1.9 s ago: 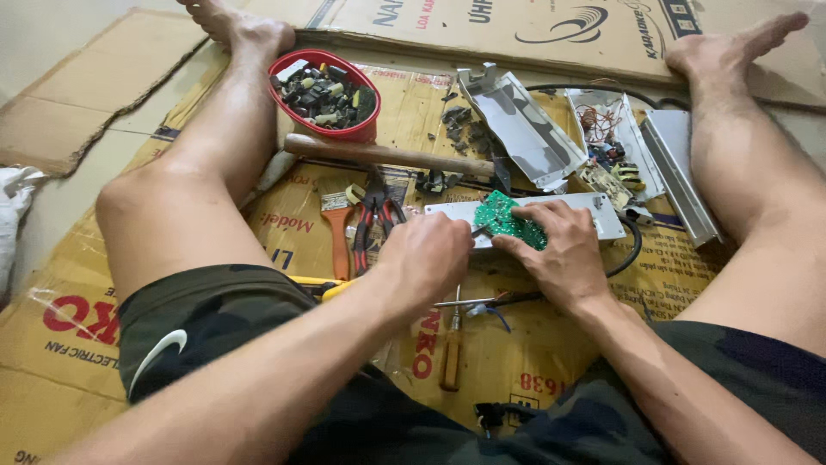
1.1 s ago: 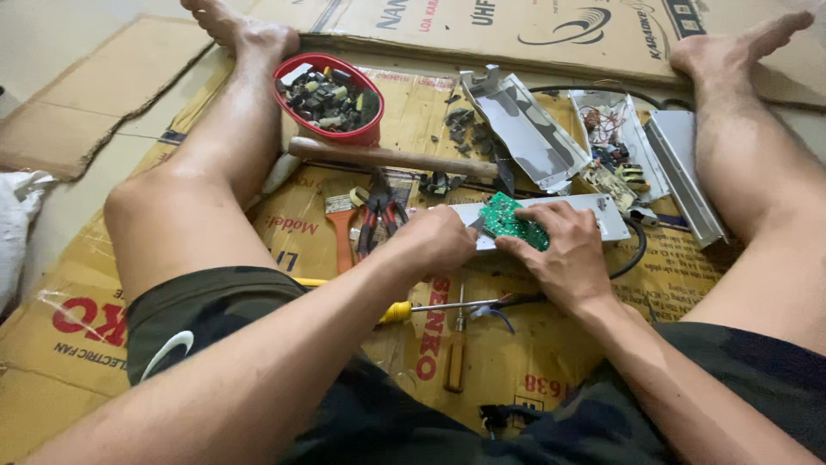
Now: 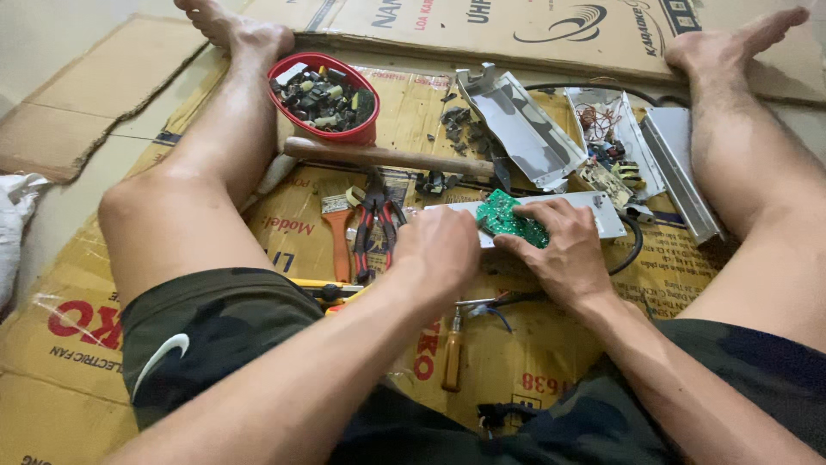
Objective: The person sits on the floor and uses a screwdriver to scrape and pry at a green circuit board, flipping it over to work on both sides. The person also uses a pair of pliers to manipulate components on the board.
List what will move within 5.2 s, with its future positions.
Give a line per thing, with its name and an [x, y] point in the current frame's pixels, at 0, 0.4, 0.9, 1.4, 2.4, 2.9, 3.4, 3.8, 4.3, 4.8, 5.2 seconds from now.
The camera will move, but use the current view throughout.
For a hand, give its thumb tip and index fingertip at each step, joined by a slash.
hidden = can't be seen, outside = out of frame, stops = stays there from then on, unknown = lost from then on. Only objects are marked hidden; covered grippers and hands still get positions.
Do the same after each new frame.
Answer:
green circuit board with beige reverse side: [511, 220] [510, 219] [509, 227] [512, 227] [508, 227] [514, 248] [510, 251] [508, 250] [507, 249] [509, 248] [519, 211]
yellow-handled blade knife: [469, 223] [468, 221] [466, 218] [390, 211] [378, 239] [353, 255] [371, 267] [366, 281] [374, 303] [387, 290] [373, 286]
left hand: [464, 237]/[456, 250] [478, 238]/[467, 257] [459, 228]/[445, 237] [457, 215]/[452, 221] [458, 219]/[450, 232] [461, 218]/[444, 230] [458, 242]/[449, 252] [454, 277]/[448, 288] [476, 278]/[461, 287] [489, 284]/[475, 296] [483, 244]/[465, 258]
right hand: [498, 241]/[513, 211] [497, 238]/[513, 211] [507, 244]/[509, 216] [510, 246]/[509, 219] [506, 243]/[507, 214] [522, 230]/[529, 226] [513, 250]/[523, 230] [518, 249]/[525, 228] [513, 247]/[523, 230] [522, 242]/[531, 227] [531, 246]/[540, 224]

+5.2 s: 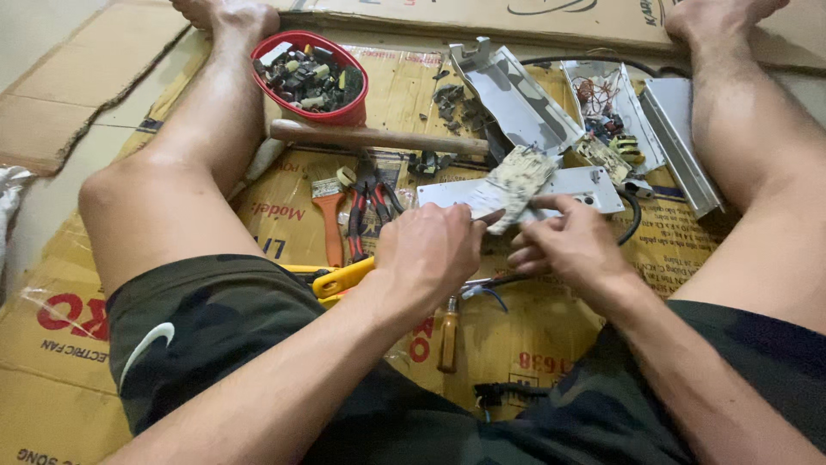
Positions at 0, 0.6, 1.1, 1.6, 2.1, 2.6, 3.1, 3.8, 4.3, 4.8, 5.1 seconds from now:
yellow-handled blade knife: [364, 269] [324, 259] [337, 275] [349, 298] [450, 224] [448, 225] [449, 224] [447, 220] [446, 217] [331, 252] [301, 214]
yellow and black snap-off box cutter: [305, 271] [305, 271] [305, 271] [305, 271] [305, 271] [305, 271] [305, 271] [305, 271] [305, 271] [305, 271] [337, 251]
left hand: [476, 222]/[459, 237] [432, 214]/[420, 229] [439, 224]/[420, 238] [446, 239]/[438, 246] [445, 244]/[443, 256] [459, 239]/[442, 260] [439, 236]/[426, 247] [449, 254]/[446, 260] [453, 230]/[444, 257] [344, 209]/[326, 204] [402, 305]/[384, 280]
right hand: [526, 222]/[536, 200] [487, 235]/[497, 208] [487, 232]/[496, 207] [484, 230]/[496, 208] [485, 231]/[493, 208] [486, 234]/[493, 208] [484, 229]/[492, 207] [485, 232]/[492, 207] [488, 234]/[495, 207] [496, 227]/[516, 210] [496, 225]/[517, 210]

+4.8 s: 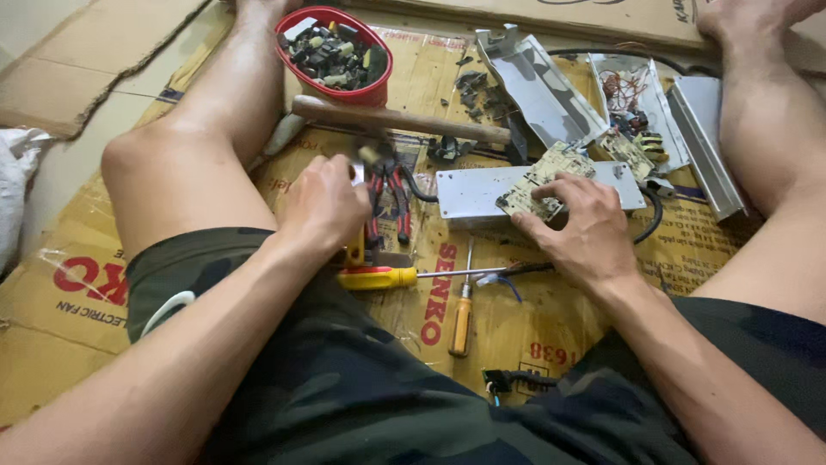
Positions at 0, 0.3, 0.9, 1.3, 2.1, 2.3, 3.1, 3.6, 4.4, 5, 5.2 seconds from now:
yellow-handled blade knife: [355, 226] [335, 179] stops
yellow and black snap-off box cutter: [359, 244] [368, 233] [385, 212] [337, 213] stops
small screwdriver with amber handle: [465, 304] [465, 304] [465, 304] [484, 276] [485, 216] [482, 219] [487, 219] [486, 219] [493, 213] stops
left hand: [364, 188]/[345, 183] [418, 286]/[400, 262] [365, 221]/[371, 204] [464, 304]/[454, 273] [471, 234]/[463, 241] [479, 238]/[462, 246] [482, 257]/[471, 275] [472, 241]/[468, 253] [486, 218]/[476, 243] [480, 225]/[465, 240] [485, 225]/[474, 253]

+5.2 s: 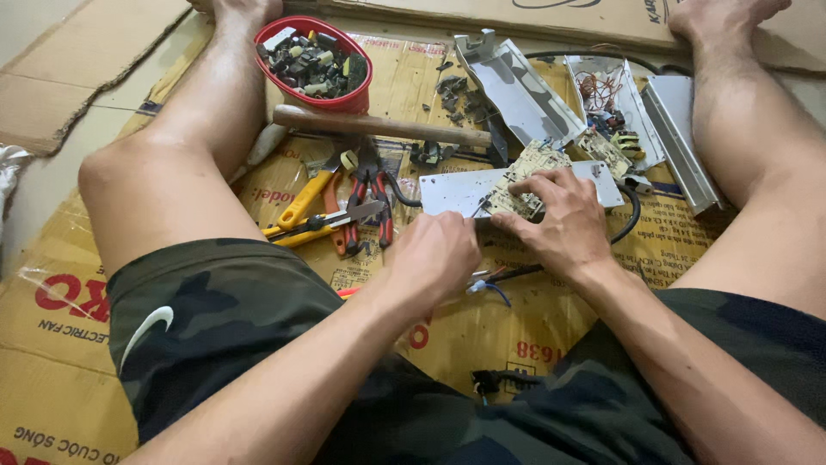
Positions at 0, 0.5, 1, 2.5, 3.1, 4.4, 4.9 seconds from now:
small screwdriver with amber handle: [470, 217] [465, 216] [478, 235] [469, 217] [464, 225] [477, 209] [478, 216]
left hand: [467, 228]/[457, 256] [465, 226]/[470, 250] [482, 227]/[484, 242] [453, 234]/[449, 238] [471, 235]/[454, 260] [474, 221]/[459, 249] [470, 210]/[459, 244]

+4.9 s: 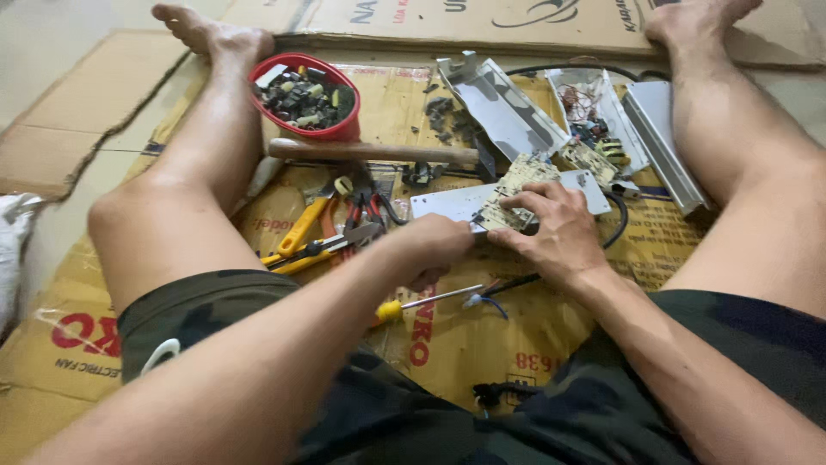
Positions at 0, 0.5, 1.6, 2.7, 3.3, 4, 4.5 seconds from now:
green circuit board with beige reverse side: [516, 195] [522, 195] [522, 193] [516, 193] [508, 203] [487, 194] [508, 236]
small screwdriver with amber handle: [470, 232] [467, 222] [467, 222] [466, 231] [463, 235] [433, 231] [442, 232]
left hand: [462, 227]/[453, 261] [451, 236]/[441, 254] [454, 233]/[445, 251] [461, 254]/[443, 253] [454, 256]/[449, 269] [437, 237]/[428, 250] [435, 236]/[439, 248]
right hand: [493, 235]/[502, 206] [496, 231]/[506, 207] [491, 229]/[504, 207] [502, 236]/[501, 208] [491, 236]/[507, 219] [496, 214]/[507, 196] [535, 250]/[494, 203]

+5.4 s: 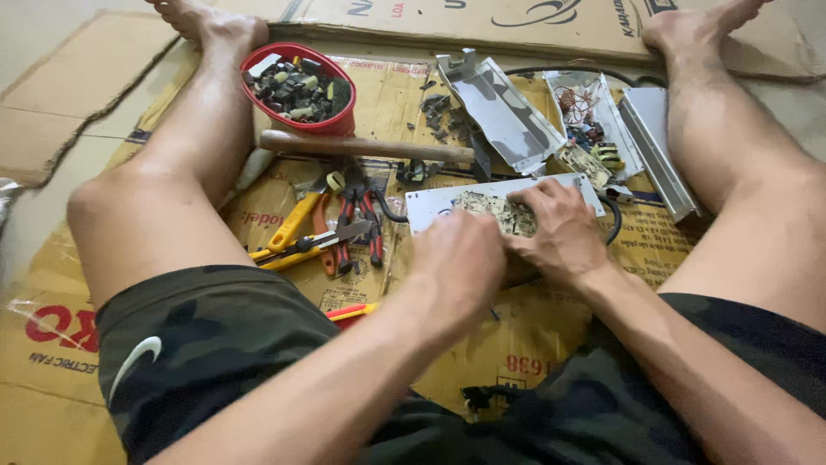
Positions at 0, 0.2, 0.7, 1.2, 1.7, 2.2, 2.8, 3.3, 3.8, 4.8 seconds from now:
green circuit board with beige reverse side: [497, 214] [515, 220] [503, 215] [496, 197] [506, 209] [502, 207] [507, 209] [506, 213] [507, 212] [528, 200]
small screwdriver with amber handle: hidden hidden hidden [433, 203] [459, 225] [486, 217] [467, 225] [433, 212] [459, 216] [436, 258]
left hand: [487, 247]/[484, 260] [487, 225]/[477, 233] [492, 244]/[487, 254] [435, 212]/[447, 196] [459, 231]/[472, 218] [483, 245]/[500, 196] [456, 254]/[471, 246] [425, 237]/[445, 227] [454, 240]/[465, 237] [419, 264]/[438, 256]
right hand: [505, 237]/[510, 199] [513, 239]/[513, 202] [513, 234]/[513, 204] [527, 217]/[515, 202] [535, 217]/[528, 220] [527, 218]/[527, 214] [533, 217]/[530, 217] [535, 217]/[532, 219] [536, 217]/[534, 218] [539, 204]/[568, 203]

